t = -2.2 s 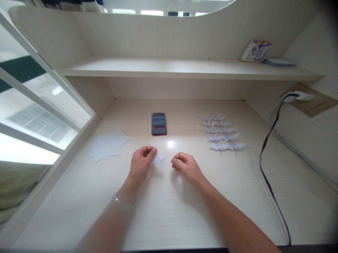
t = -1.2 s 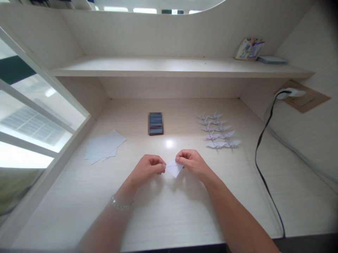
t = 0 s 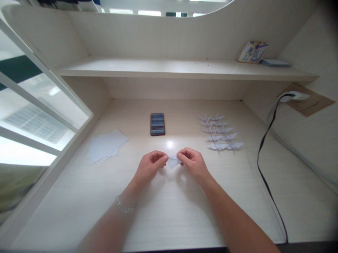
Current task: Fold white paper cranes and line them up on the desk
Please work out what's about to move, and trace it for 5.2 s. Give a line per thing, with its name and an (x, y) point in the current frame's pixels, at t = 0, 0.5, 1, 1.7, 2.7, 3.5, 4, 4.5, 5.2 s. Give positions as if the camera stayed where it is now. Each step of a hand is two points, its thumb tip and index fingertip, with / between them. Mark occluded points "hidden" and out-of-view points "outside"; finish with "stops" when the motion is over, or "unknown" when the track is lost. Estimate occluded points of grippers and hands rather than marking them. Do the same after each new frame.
folded white paper: (173, 162) (169, 171) (164, 165) (168, 161) (167, 165) (168, 167) stops
left hand: (166, 158)/(167, 158) (169, 159)/(168, 162) (165, 156)/(165, 157) (170, 162)/(169, 157) (170, 164)/(170, 161) (169, 163)/(171, 162) (170, 163)/(171, 162) stops
right hand: (179, 155)/(177, 158) (173, 166)/(173, 169) (171, 162)/(171, 167) (173, 158)/(174, 158) (172, 162)/(171, 161) (174, 161)/(173, 159) stops

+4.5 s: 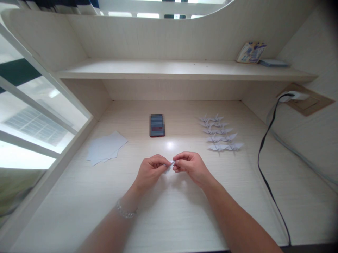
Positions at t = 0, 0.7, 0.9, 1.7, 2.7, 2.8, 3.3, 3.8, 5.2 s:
left hand: (169, 165)/(172, 166) (170, 166)/(172, 167) (172, 167)/(174, 167) (165, 161)/(169, 157) (171, 168)/(170, 159) (171, 168)/(170, 159) stops

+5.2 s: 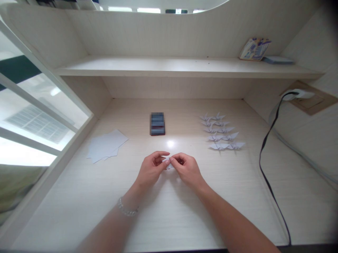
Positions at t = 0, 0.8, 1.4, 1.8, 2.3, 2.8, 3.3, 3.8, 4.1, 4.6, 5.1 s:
left hand: (171, 163)/(169, 155) (168, 161)/(165, 154) (166, 160)/(164, 154) (168, 160)/(165, 154) (167, 159)/(162, 153) (167, 159)/(162, 153) (169, 160)/(166, 154) (170, 161)/(170, 162) (170, 160)/(172, 163) (169, 160)/(172, 159) (169, 160)/(169, 161)

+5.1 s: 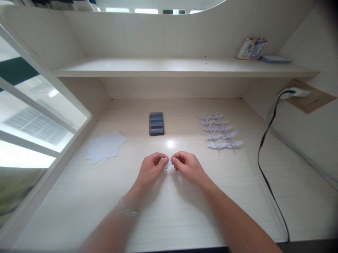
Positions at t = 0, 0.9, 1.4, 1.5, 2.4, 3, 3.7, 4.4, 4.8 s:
folded white paper: (169, 165) (167, 167) (167, 165) (167, 167) (169, 169) (179, 166) (175, 169) (168, 165) (168, 164)
left hand: (168, 159)/(168, 161) (169, 165)/(171, 167) (166, 162)/(167, 164) (169, 164)/(170, 166) (169, 163)/(171, 167) (163, 166)/(166, 169) (166, 169)/(168, 172) (167, 159)/(168, 161) (167, 160)/(168, 162)
right hand: (173, 160)/(172, 163) (176, 167)/(176, 170) (179, 162)/(177, 165) (176, 165)/(174, 167) (173, 162)/(172, 165) (184, 158)/(185, 160) (181, 161)/(181, 163) (173, 161)/(171, 164) (176, 164)/(177, 167)

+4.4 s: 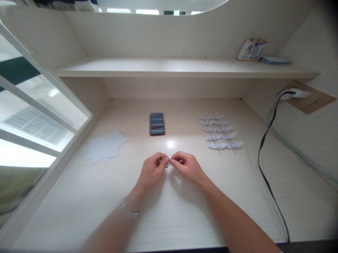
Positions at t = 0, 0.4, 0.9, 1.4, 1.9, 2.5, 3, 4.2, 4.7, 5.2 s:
folded white paper: (168, 164) (169, 164) (168, 160) (172, 166) (173, 164) (170, 162) (170, 162) (171, 157) (170, 156) (169, 156)
left hand: (168, 159)/(169, 161) (168, 159)/(168, 162) (165, 156)/(166, 158) (168, 164)/(171, 168) (170, 166)/(174, 159) (170, 160)/(170, 160) (170, 160)/(170, 160) (171, 164)/(171, 156) (169, 158)/(170, 159) (168, 157)/(169, 160)
right hand: (173, 161)/(172, 164) (177, 164)/(177, 167) (175, 158)/(175, 158) (176, 157)/(176, 160) (177, 156)/(176, 158) (176, 154)/(175, 153) (178, 151)/(175, 155) (176, 153)/(174, 154) (169, 163)/(174, 155) (175, 154)/(171, 152)

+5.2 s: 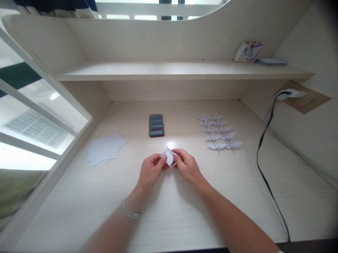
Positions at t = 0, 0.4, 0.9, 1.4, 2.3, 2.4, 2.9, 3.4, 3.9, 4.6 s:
folded white paper: (168, 157) (170, 159) (170, 159) (169, 162) (170, 162) (170, 161) (171, 167) (167, 158) (169, 155) (173, 156)
left hand: (167, 158)/(169, 161) (169, 160)/(171, 163) (170, 160)/(172, 157) (165, 156)/(168, 155) (165, 157)/(167, 157) (165, 157)/(167, 157) (171, 166)/(171, 161) (166, 160)/(162, 157) (167, 158)/(163, 158) (172, 163)/(170, 153)
right hand: (175, 155)/(170, 153) (175, 155)/(173, 154) (176, 156)/(172, 158) (174, 159)/(169, 159) (173, 158)/(169, 157) (174, 158)/(170, 157) (172, 161)/(167, 159) (169, 165)/(169, 158) (172, 161)/(168, 159) (176, 157)/(173, 155)

